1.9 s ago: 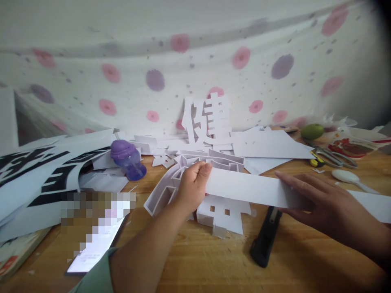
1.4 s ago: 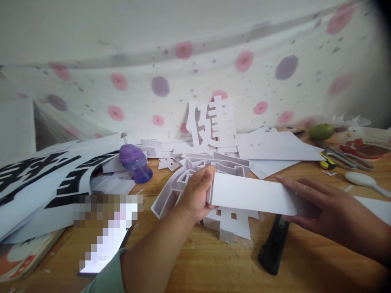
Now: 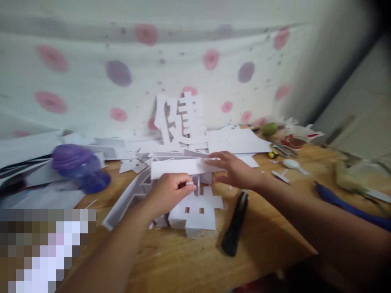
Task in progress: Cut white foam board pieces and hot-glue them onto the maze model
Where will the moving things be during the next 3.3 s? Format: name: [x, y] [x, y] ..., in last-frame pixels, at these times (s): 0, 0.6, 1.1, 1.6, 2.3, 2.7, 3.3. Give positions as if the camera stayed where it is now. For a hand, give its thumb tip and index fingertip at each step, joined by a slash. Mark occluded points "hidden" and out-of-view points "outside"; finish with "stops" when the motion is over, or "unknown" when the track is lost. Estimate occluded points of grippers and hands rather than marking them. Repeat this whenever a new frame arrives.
blue hot glue gun: [348, 207] [348, 207] [345, 197] [339, 179] [278, 188] stops
small white foam board piece: [190, 185] [200, 189] [201, 182] [200, 179] [204, 180] stops
left hand: [197, 186]/[192, 193] [197, 185]/[191, 188] [195, 173]/[190, 179] [195, 176]/[189, 175] [199, 179]/[192, 180] stops
right hand: [219, 179]/[208, 164] [331, 182]/[316, 176] unknown

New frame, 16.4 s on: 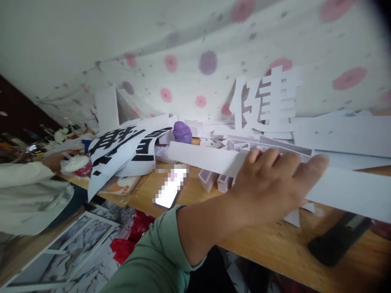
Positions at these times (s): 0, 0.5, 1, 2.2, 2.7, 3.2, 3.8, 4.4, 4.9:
long white foam board strip: [257, 166] [254, 164] [241, 162] [240, 163] [244, 164] [247, 163] [246, 159] [246, 156] [315, 169]
black utility knife: [339, 238] hidden hidden hidden hidden outside outside [375, 224] [372, 224]
left hand: [309, 192]/[318, 157] [286, 180]/[286, 147] [276, 172]/[285, 147] [278, 174]/[285, 148] [284, 178]/[294, 153] [289, 178]/[296, 154] [286, 172]/[293, 150] [280, 166]/[287, 145] [298, 186]/[323, 162]

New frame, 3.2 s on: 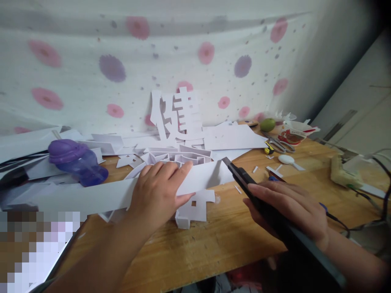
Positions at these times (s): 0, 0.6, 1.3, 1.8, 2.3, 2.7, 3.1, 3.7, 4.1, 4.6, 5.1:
long white foam board strip: [131, 193] [126, 190] [132, 185] [174, 188] [170, 193] [166, 198] [156, 163] stops
blue hot glue gun: [275, 178] [275, 178] [275, 178] [275, 178] [275, 178] [275, 178] [275, 178] [275, 178] [292, 195] [284, 192] [266, 185]
black utility knife: [275, 221] [268, 226] [240, 201] stops
small white foam board piece: hidden hidden hidden [254, 191] [255, 196] [261, 194] [261, 174] [216, 193] [178, 170] [181, 173] [187, 179]
left hand: [190, 188]/[190, 165] [186, 183]/[186, 163] [183, 178]/[183, 159] [194, 194]/[200, 170] [202, 203]/[203, 174] [208, 209]/[203, 171] [189, 168]/[189, 146] [206, 185]/[202, 192] [171, 170]/[168, 172] [174, 173]/[170, 176] [176, 177]/[175, 180]
right hand: [252, 196]/[249, 188] [253, 209]/[249, 201] [239, 193]/[234, 197] [252, 179]/[240, 186] [253, 183]/[247, 190] [262, 183]/[253, 185] [260, 163]/[252, 168] [258, 202]/[246, 181] [309, 204]/[289, 191] unknown

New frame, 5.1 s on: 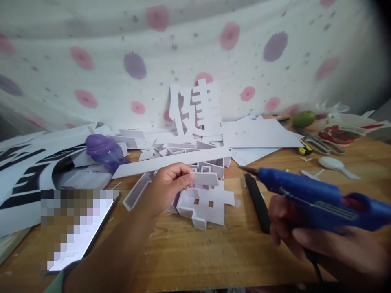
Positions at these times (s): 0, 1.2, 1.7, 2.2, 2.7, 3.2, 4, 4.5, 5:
blue hot glue gun: [321, 203] [302, 220] [298, 217] [297, 215] [297, 216] [293, 217] [295, 216] [295, 219] [293, 219]
small white foam board piece: [205, 179] [209, 190] [210, 191] [210, 190] [211, 190] [209, 190] [210, 189] [209, 189] [206, 184]
left hand: [193, 175]/[193, 179] [201, 185]/[195, 190] [203, 185]/[196, 189] [202, 186]/[195, 189] [202, 186]/[196, 189] [202, 185]/[195, 189] [202, 185]/[195, 189] [202, 185]/[195, 189] [198, 179]/[192, 183]
right hand: [288, 230]/[275, 215] [279, 240]/[271, 241] [274, 238]/[264, 234] [274, 235]/[267, 238] [274, 236]/[267, 236] [273, 239]/[265, 237] [272, 234]/[263, 229] [274, 240]/[268, 237] [275, 239]/[267, 235]

